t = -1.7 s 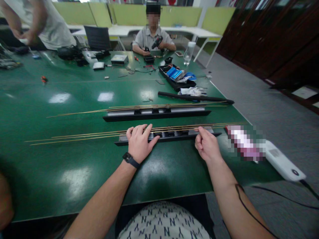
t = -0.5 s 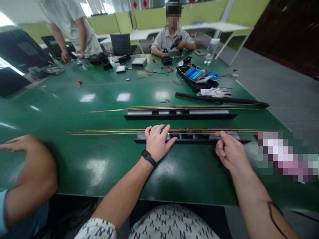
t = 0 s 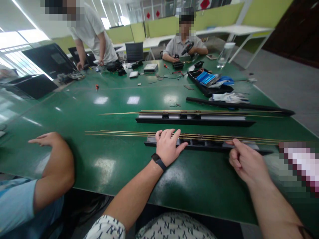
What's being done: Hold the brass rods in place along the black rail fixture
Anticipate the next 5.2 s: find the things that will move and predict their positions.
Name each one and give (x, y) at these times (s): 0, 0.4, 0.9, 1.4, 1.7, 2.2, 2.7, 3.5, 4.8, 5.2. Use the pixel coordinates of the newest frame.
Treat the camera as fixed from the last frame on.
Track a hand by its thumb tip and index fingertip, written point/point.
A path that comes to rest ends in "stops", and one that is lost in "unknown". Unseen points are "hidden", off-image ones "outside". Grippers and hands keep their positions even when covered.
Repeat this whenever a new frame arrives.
thin brass rod: (169, 138) (169, 137) (169, 138) (171, 138) (172, 138) (173, 138) (173, 138) (178, 138) (185, 138) (185, 138)
right hand: (232, 138)/(229, 143) (234, 138)/(231, 143) (234, 139)/(230, 142) (240, 138)/(236, 143) (240, 137)/(238, 143) (238, 139)/(235, 143) (242, 138)/(236, 143) (245, 138)/(241, 143) (251, 138)/(246, 143) (246, 139)/(241, 143)

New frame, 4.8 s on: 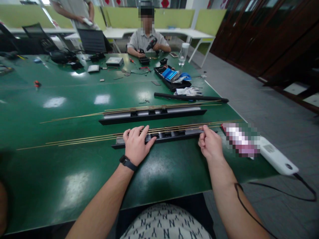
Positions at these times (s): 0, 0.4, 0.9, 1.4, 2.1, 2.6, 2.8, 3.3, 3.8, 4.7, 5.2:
thin brass rod: (155, 133) (155, 133) (158, 132) (158, 133) (158, 132) (159, 133) (161, 132) (160, 132) (159, 132) (162, 132) (163, 131)

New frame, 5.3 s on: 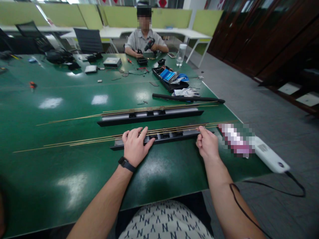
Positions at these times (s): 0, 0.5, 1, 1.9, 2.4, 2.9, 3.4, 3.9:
thin brass rod: (163, 132) (164, 132) (167, 131) (169, 131) (169, 131) (172, 131) (172, 130) (178, 130)

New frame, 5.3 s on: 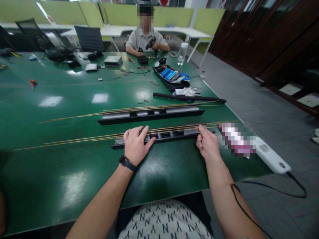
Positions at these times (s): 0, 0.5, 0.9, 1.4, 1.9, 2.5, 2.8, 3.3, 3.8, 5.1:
thin brass rod: (181, 129) (185, 128) (185, 128) (184, 128) (185, 128) (188, 128) stops

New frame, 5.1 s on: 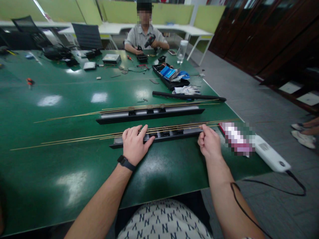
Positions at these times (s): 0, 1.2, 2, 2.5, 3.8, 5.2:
thin brass rod: (189, 127) (188, 127) (187, 127) (186, 127) (181, 128) (173, 129)
right hand: (202, 123)/(201, 128) (200, 124)/(200, 129) (200, 124)/(198, 128) (199, 124)/(198, 128) (197, 124)/(194, 128) (194, 125)/(193, 129)

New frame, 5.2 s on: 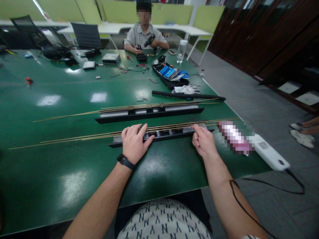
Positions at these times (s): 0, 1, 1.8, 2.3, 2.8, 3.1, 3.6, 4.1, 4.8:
thin brass rod: (172, 128) (167, 129) (162, 129) (160, 129) (159, 129) (159, 129) (156, 130) stops

